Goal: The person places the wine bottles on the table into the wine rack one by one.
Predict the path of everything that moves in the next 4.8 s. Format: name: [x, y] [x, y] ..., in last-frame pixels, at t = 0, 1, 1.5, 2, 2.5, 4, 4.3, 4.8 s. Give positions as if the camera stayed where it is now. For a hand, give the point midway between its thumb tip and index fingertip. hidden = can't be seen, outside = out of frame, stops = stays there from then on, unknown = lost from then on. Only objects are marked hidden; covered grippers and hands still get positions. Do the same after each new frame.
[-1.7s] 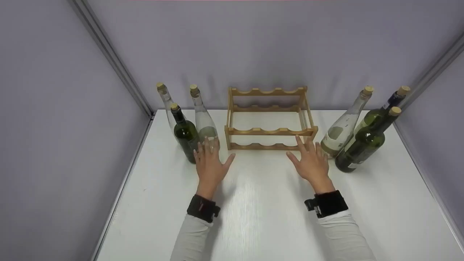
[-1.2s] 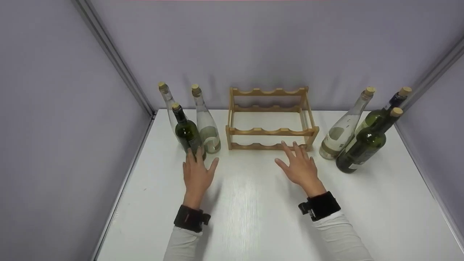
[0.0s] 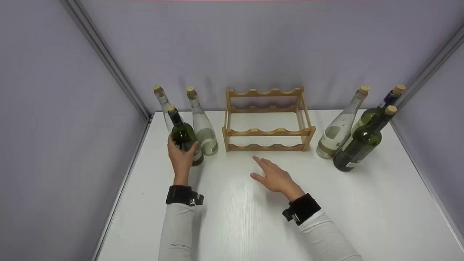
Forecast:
dark green wine bottle: [185, 139] [203, 147] [216, 155] [225, 161] [231, 169] [291, 163] [298, 161] [310, 160]
left hand: [183, 137] [201, 148] [216, 155] [226, 162] [234, 169] [242, 170] [250, 171] [259, 173]
right hand: [251, 166] [248, 161] [247, 149] [249, 158] [253, 176] [316, 180] [324, 179] [337, 181]

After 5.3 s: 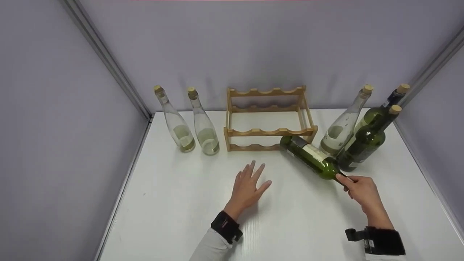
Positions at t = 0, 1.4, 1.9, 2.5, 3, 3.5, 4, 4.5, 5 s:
dark green wine bottle: [316, 159] [296, 155] [294, 147] [290, 135] [289, 128] [289, 127] stops
right hand: [337, 180] [298, 181] [295, 173] [291, 161] [289, 153] [289, 151] stops

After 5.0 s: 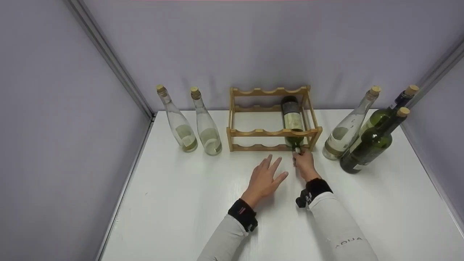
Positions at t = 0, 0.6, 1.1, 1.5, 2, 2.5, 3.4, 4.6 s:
dark green wine bottle: [370, 145] [370, 145] [370, 145] [370, 145] [370, 145] [370, 145] [369, 144] [335, 154]
right hand: [295, 150] [297, 149] [301, 150] [311, 148] [346, 153] [370, 151] [365, 148] [337, 159]

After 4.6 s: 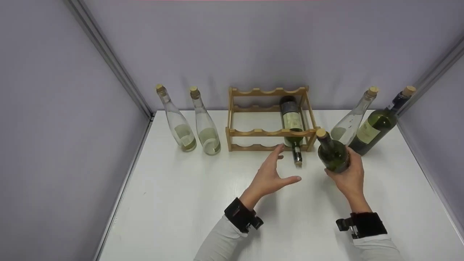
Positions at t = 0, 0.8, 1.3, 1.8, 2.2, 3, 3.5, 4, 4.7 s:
dark green wine bottle: [333, 154] [320, 169] [314, 176] [308, 175] [295, 173] [273, 172] [261, 167] [255, 163] [263, 157]
left hand: [291, 160] [290, 170] [285, 190] [282, 193] [272, 192] [253, 193] [243, 191] [242, 187] [256, 180]
right hand: [335, 159] [322, 169] [313, 175] [309, 175] [314, 171] [299, 170] [289, 174] [282, 174] [284, 173]

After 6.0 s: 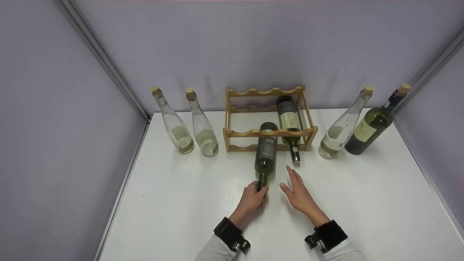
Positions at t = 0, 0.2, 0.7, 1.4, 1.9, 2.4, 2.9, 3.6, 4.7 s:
dark green wine bottle: [266, 153] [266, 153] [267, 151] [268, 144] [268, 142] [267, 135] [266, 130] [266, 126] [266, 124]
left hand: [266, 188] [266, 188] [270, 186] [272, 180] [272, 179] [273, 171] [273, 165] [273, 161] [267, 156]

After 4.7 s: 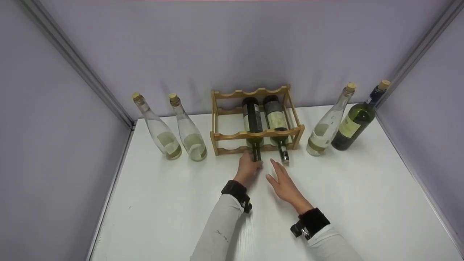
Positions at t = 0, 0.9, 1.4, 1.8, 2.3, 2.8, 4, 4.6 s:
left hand: [256, 157] [259, 157] [258, 156] [259, 156] [255, 159] [257, 173] [268, 179] [283, 174]

